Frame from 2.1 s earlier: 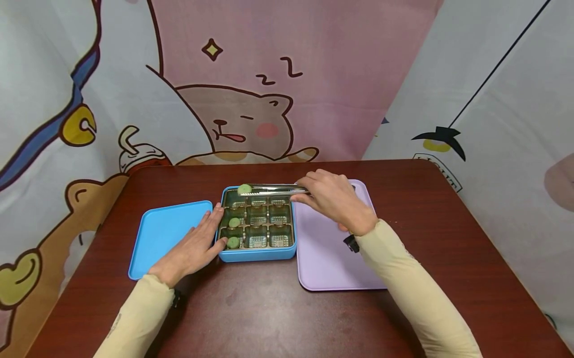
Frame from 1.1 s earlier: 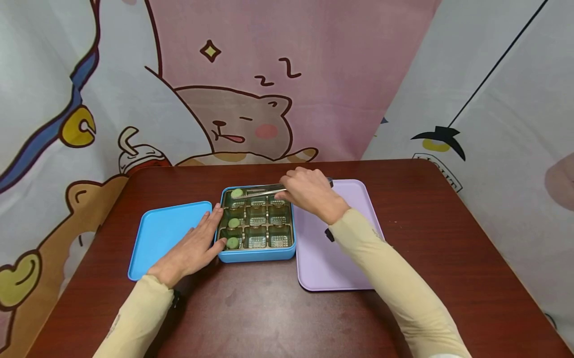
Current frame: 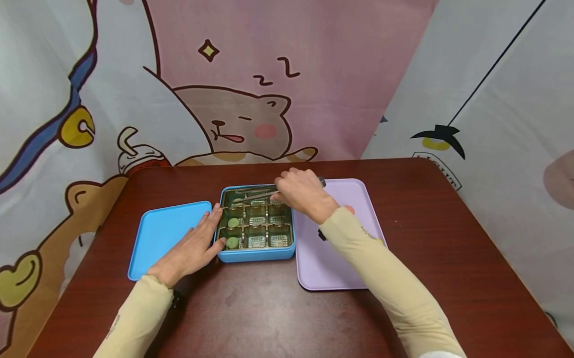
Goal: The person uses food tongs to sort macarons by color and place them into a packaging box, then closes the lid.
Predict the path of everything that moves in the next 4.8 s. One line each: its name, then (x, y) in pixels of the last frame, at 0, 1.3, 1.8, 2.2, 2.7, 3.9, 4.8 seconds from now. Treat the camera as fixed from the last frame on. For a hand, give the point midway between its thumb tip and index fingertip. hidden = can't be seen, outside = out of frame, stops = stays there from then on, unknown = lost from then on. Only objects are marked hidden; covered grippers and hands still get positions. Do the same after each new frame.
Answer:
metal food tongs: (274, 191) (333, 196) (358, 204) (379, 209) (390, 214) (394, 219) (394, 219)
right hand: (284, 197) (345, 205) (373, 213) (395, 219) (407, 223) (404, 226) (403, 226)

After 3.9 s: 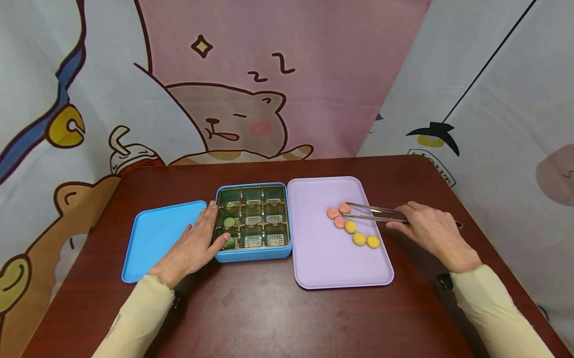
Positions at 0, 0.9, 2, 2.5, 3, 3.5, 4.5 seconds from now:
metal food tongs: (391, 215) (391, 216) (393, 216) (392, 217) (389, 218) (383, 217) (359, 219)
pink macaron: (344, 209) (345, 209) (345, 205) (342, 206) (336, 205) (329, 205) (305, 211)
right hand: (401, 222) (400, 222) (404, 224) (401, 225) (399, 227) (391, 225) (370, 226)

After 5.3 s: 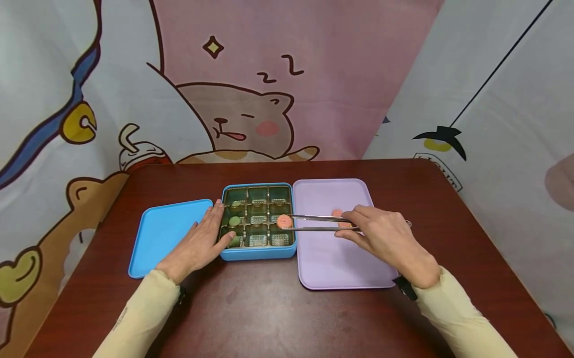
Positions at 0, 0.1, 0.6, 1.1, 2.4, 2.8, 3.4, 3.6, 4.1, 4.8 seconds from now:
metal food tongs: (338, 224) (334, 225) (316, 226) (305, 223) (295, 224) (302, 225) (340, 208) (350, 209) (371, 210) (385, 214)
pink macaron: (284, 222) (281, 224) (265, 230) (259, 231) (255, 237) (258, 242) stops
right hand: (348, 231) (345, 231) (325, 231) (317, 228) (309, 231) (315, 230) (349, 213) (361, 213) (380, 217) (393, 219)

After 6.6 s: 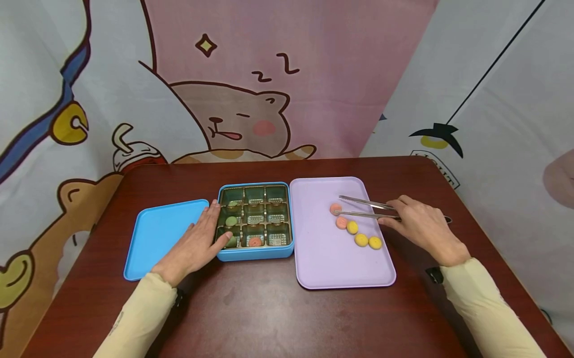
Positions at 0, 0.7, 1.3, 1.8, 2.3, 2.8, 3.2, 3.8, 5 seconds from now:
metal food tongs: (384, 211) (382, 213) (381, 213) (383, 213) (382, 212) (380, 213) (376, 212) (367, 210) (343, 199)
pink macaron: (335, 209) (336, 209) (336, 208) (337, 207) (334, 203) (330, 202) (325, 201) (313, 201) (285, 191)
right hand: (393, 217) (390, 219) (389, 219) (390, 220) (390, 219) (388, 221) (383, 219) (375, 216) (350, 205)

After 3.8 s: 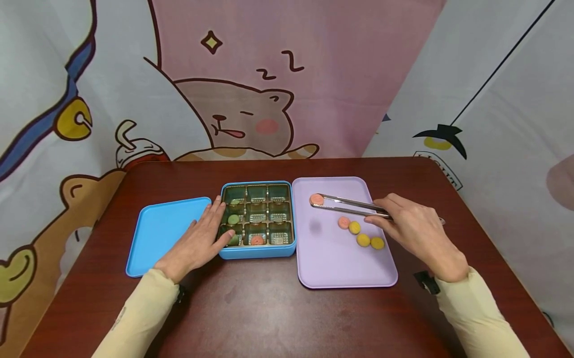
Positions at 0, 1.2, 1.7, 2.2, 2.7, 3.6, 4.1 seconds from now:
metal food tongs: (370, 210) (346, 198) (330, 196) (315, 199) (306, 203) (300, 204) (293, 203)
pink macaron: (317, 200) (289, 190) (273, 191) (261, 199) (257, 206) (255, 211) (254, 212)
right hand: (379, 216) (354, 204) (336, 202) (322, 204) (314, 209) (308, 211) (305, 209)

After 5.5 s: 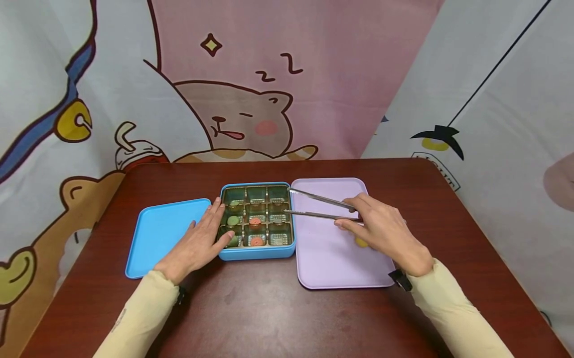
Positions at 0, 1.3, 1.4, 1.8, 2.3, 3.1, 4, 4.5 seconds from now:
metal food tongs: (339, 210) (394, 224) (395, 226) (397, 229) (395, 226) (394, 222) stops
pink macaron: (342, 227) (342, 227) (342, 227) (342, 227) (342, 227) (344, 216) (345, 213) (346, 211)
right hand: (347, 216) (401, 231) (401, 232) (404, 235) (403, 232) (402, 228) stops

